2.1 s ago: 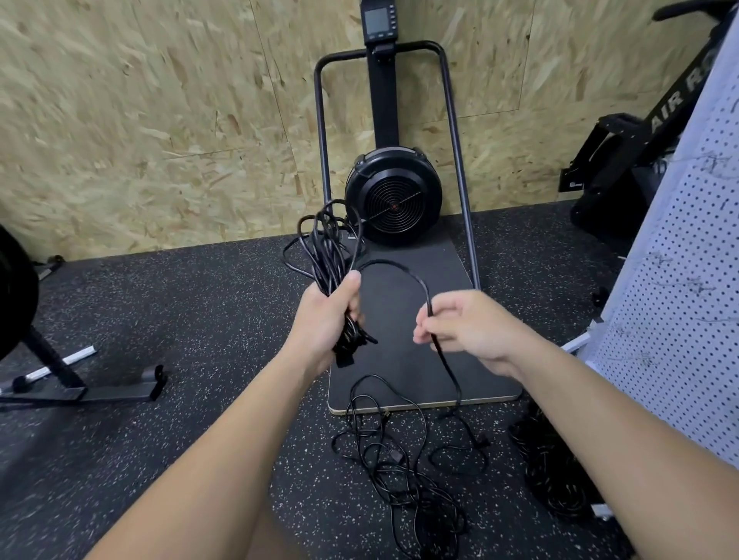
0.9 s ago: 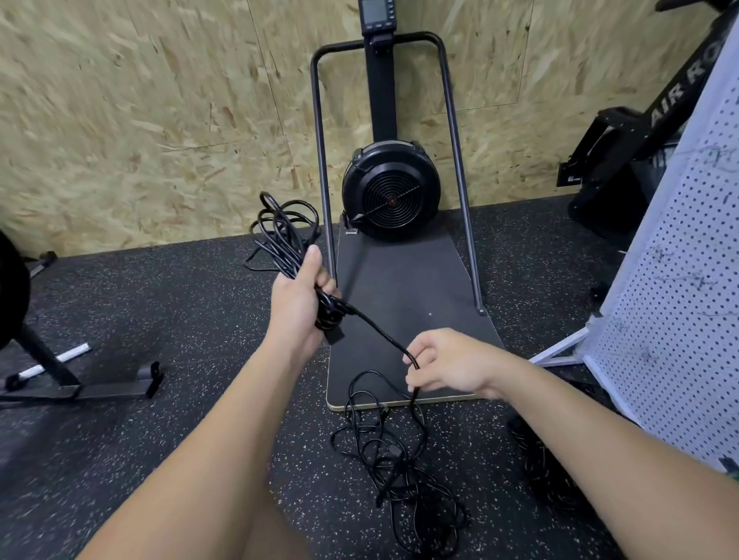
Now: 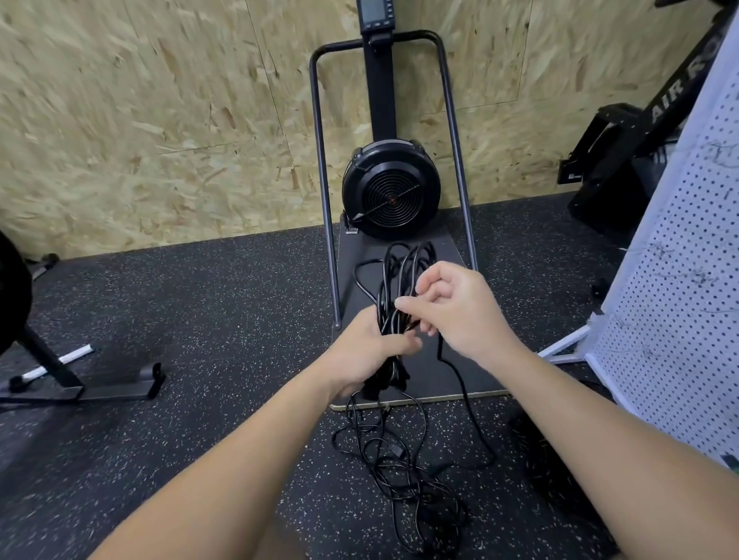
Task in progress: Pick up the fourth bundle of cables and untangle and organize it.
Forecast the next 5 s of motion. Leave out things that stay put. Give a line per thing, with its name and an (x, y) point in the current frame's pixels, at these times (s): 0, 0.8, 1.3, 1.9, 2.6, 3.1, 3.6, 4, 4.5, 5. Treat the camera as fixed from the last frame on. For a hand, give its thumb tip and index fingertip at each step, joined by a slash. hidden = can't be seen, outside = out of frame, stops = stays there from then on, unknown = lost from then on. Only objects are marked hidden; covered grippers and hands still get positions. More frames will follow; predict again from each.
long black coiled cable: (397, 314) (401, 301) (408, 315) (388, 296) (404, 320) (416, 320) (411, 328) (408, 329) (410, 323) (386, 292)
left hand: (415, 348)/(414, 340) (429, 318)/(434, 313) (436, 333)/(439, 331) (413, 308)/(407, 333) (428, 360)/(418, 359) (430, 346)/(423, 310) (405, 368)/(410, 355) (418, 357)/(413, 354) (415, 347)/(408, 348) (401, 306)/(385, 319)
right hand: (402, 301)/(422, 293) (444, 241)/(464, 273) (440, 247)/(448, 282) (402, 278)/(401, 297) (423, 273)/(412, 278) (429, 277)/(437, 282) (417, 298)/(420, 300) (433, 287)/(441, 295) (437, 278)/(430, 285) (380, 377)/(379, 356)

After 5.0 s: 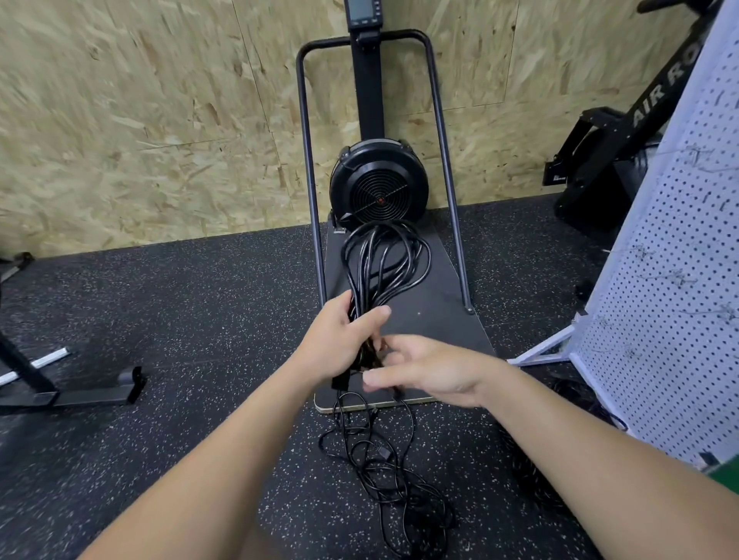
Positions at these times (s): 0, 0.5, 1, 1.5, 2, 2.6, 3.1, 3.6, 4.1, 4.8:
long black coiled cable: (372, 294) (337, 298) (339, 285) (414, 372) (379, 364) (333, 302) (370, 317) (406, 407) (359, 305) (369, 313)
left hand: (387, 309)/(370, 322) (351, 313)/(349, 327) (358, 295)/(351, 301) (398, 404)/(391, 402) (384, 383)/(370, 380) (348, 308)/(340, 318) (356, 297)/(344, 339) (421, 402)/(398, 419) (360, 305)/(354, 317) (355, 290)/(393, 332)
right hand: (366, 382)/(365, 360) (399, 340)/(399, 357) (446, 366)/(438, 377) (430, 309)/(443, 325) (422, 271)/(418, 282) (448, 308)/(445, 315) (445, 330)/(448, 340) (408, 312)/(417, 321) (414, 323)/(414, 333) (426, 320)/(435, 342)

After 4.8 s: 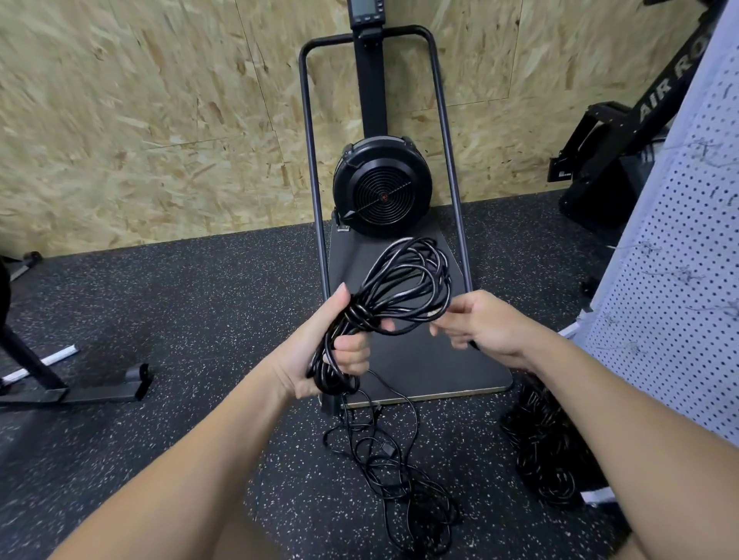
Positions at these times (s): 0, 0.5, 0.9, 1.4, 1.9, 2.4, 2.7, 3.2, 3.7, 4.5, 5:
long black coiled cable: (372, 309) (410, 377) (397, 363) (388, 332) (390, 324) (394, 323) (386, 327) (382, 321) (389, 317) (400, 331) (431, 352)
left hand: (357, 287)/(396, 329) (407, 368)/(431, 369) (413, 346)/(406, 360) (390, 311)/(404, 316) (389, 332)/(395, 311) (400, 305)/(406, 315) (383, 304)/(397, 315) (371, 290)/(398, 310) (396, 309)/(398, 317) (406, 325)/(408, 337) (435, 343)/(431, 371)
right hand: (429, 317)/(437, 338) (445, 324)/(435, 335) (415, 319)/(400, 317) (421, 301)/(405, 301) (424, 278)/(419, 299) (420, 286)/(418, 255) (416, 294)/(396, 266) (410, 291)/(415, 307) (411, 290)/(433, 273) (451, 276)/(437, 259) (497, 248)/(502, 231)

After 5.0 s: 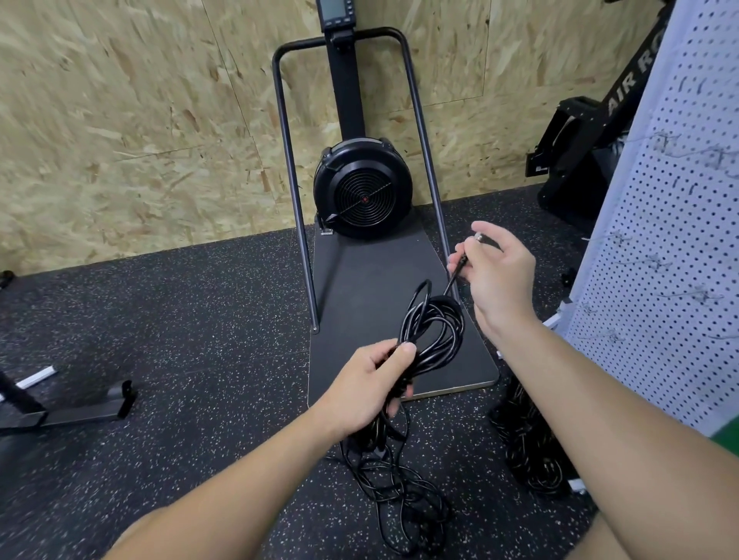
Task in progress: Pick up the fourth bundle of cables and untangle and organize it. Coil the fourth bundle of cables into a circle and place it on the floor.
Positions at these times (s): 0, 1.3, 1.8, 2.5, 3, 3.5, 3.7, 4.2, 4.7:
long black coiled cable: (413, 352) (518, 368) (546, 394) (548, 398) (521, 421) stops
black power cord with plugs: (387, 480) (387, 480) (387, 480) (387, 480) (387, 480) (387, 480) (388, 475) (377, 415) (340, 333)
left hand: (413, 344)/(411, 372) (537, 418)/(521, 381) (563, 419)/(534, 395) (558, 398)/(538, 402) (445, 350)/(447, 362) (375, 460)/(378, 457) (376, 479)/(389, 464) (377, 397)/(363, 406) (338, 299)/(345, 307)
right hand: (471, 246)/(475, 228) (521, 301)/(521, 289) (554, 348)/(559, 351) (543, 357)/(545, 358) (462, 328)/(464, 337) (400, 482)/(407, 465) (410, 492)/(410, 491) (383, 395)/(386, 408) (391, 297)/(380, 305)

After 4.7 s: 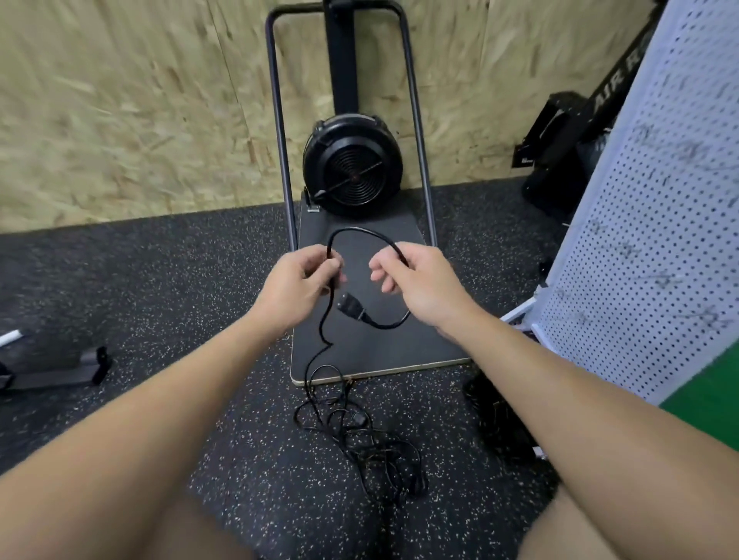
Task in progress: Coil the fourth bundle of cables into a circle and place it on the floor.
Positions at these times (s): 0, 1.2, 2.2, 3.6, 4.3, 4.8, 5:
black power cord with plugs: (335, 294) (399, 301) (407, 275) (379, 272) (387, 271) (373, 293) (368, 294)
left hand: (334, 262)/(341, 271) (341, 276)/(340, 305) (398, 285)/(398, 271) (361, 271)/(361, 250) (356, 299)/(362, 296) (361, 247)/(367, 248) (359, 251)/(366, 261)
right hand: (386, 262)/(375, 269) (435, 253)/(422, 257) (416, 228)/(410, 242) (394, 260)/(390, 276) (410, 240)/(412, 226) (376, 295)/(374, 303) (387, 277)/(385, 292)

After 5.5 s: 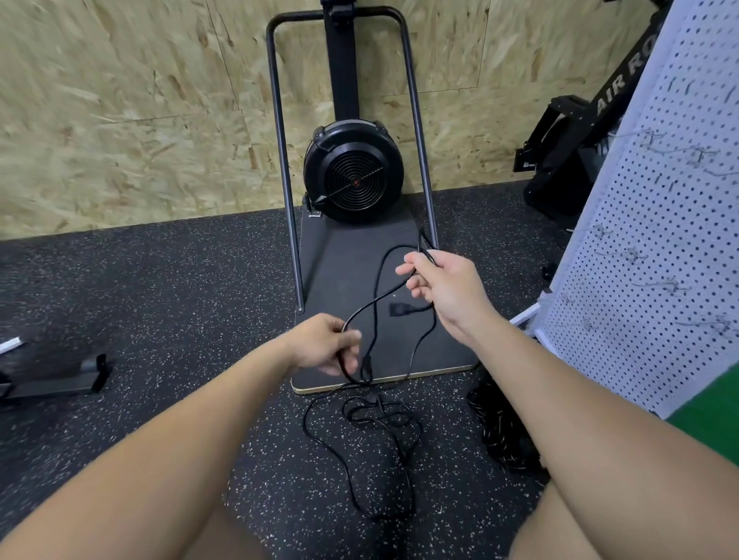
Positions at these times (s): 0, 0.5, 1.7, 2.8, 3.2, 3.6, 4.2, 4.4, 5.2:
black power cord with plugs: (381, 300) (394, 305) (419, 285) (390, 286) (379, 296) (369, 272) (347, 296) (378, 292) (359, 260)
left hand: (358, 336)/(356, 350) (342, 297)/(361, 299) (366, 254)/(380, 231) (366, 270)/(381, 259) (382, 266)/(391, 319) (331, 224)/(354, 236) (338, 256)/(352, 252) (373, 287)/(370, 309) (323, 218)/(325, 249)
right hand: (414, 262)/(404, 268) (418, 317)/(430, 336) (413, 275)/(406, 281) (372, 296)/(390, 299) (379, 273)/(384, 255) (389, 296)/(387, 309) (361, 305)/(364, 316) (366, 300)/(394, 297) (393, 296)/(400, 291)

